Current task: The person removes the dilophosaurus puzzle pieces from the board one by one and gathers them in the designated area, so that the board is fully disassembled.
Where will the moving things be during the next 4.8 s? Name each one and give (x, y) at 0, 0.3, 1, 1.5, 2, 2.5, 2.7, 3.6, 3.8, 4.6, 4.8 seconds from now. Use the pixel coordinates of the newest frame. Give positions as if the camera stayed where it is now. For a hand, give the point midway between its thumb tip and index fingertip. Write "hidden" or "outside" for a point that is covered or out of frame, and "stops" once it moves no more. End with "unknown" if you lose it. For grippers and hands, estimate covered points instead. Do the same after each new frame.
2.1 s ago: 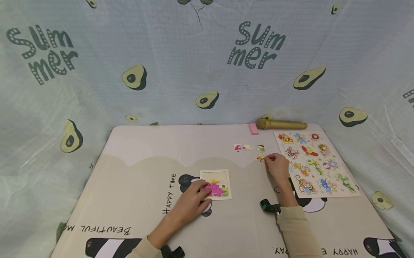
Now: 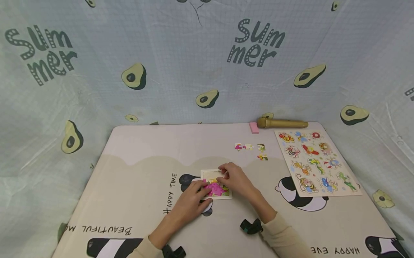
pink and yellow puzzle piece: (215, 184) (214, 183) (215, 183) (214, 181) (221, 174) (237, 162) (240, 160) (251, 157) stops
right hand: (215, 175) (213, 181) (212, 183) (212, 178) (220, 170) (235, 160) (240, 158) (250, 156) (249, 158) (244, 155) (238, 154)

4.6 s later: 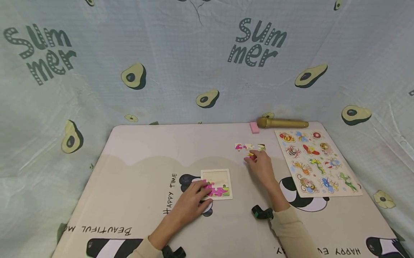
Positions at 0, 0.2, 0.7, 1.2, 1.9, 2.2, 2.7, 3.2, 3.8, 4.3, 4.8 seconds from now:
pink and dark green puzzle piece: (208, 182) (208, 182) (208, 182) (208, 182) (207, 183) (207, 182) (207, 182) (208, 179) (221, 165) (235, 160) (241, 158)
right hand: (244, 155) (238, 154) (220, 164) (209, 175) (205, 183) (205, 182) (206, 181) (207, 178) (221, 164) (236, 159) (242, 156)

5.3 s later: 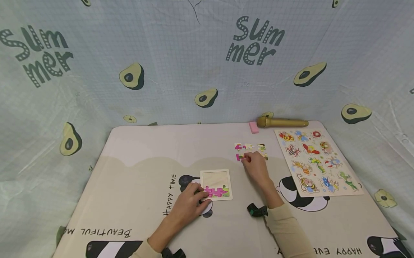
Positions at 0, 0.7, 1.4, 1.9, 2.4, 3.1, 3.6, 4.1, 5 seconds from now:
green and pink corner puzzle piece: (226, 191) (226, 191) (226, 191) (227, 191) (227, 191) (227, 190) (234, 183) (250, 171) (266, 167)
right hand: (241, 158) (238, 157) (227, 177) (223, 192) (224, 193) (224, 191) (233, 182) (250, 169) (265, 165)

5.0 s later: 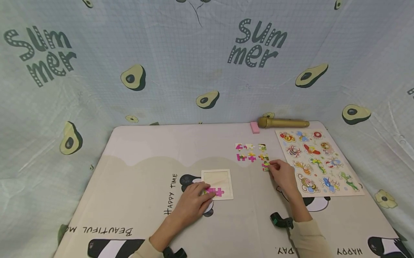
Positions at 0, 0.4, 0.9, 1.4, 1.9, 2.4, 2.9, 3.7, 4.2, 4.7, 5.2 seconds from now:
pink puzzle piece: (219, 192) (219, 192) (219, 192) (219, 192) (219, 192) (217, 192) (218, 191) (226, 180) (244, 170) (253, 168) (253, 168)
right hand: (266, 165) (266, 165) (261, 163) (240, 169) (220, 185) (215, 194) (216, 191) (226, 178) (245, 167) (254, 165) (252, 166)

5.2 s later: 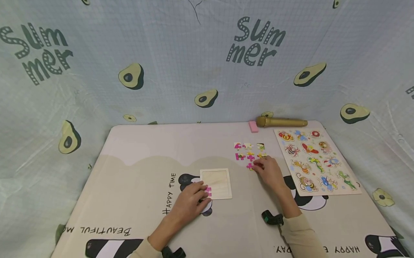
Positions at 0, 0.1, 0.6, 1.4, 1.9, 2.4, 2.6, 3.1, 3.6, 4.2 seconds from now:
pink and lime corner puzzle piece: (209, 191) (209, 191) (209, 191) (207, 191) (207, 191) (207, 190) (210, 187) (225, 173) (238, 166) (242, 166)
left hand: (205, 199) (206, 199) (206, 197) (202, 190) stops
right hand: (250, 165) (251, 166) (243, 163) (207, 185) (205, 191) (205, 189) (207, 183) (223, 169) (237, 162) (240, 164)

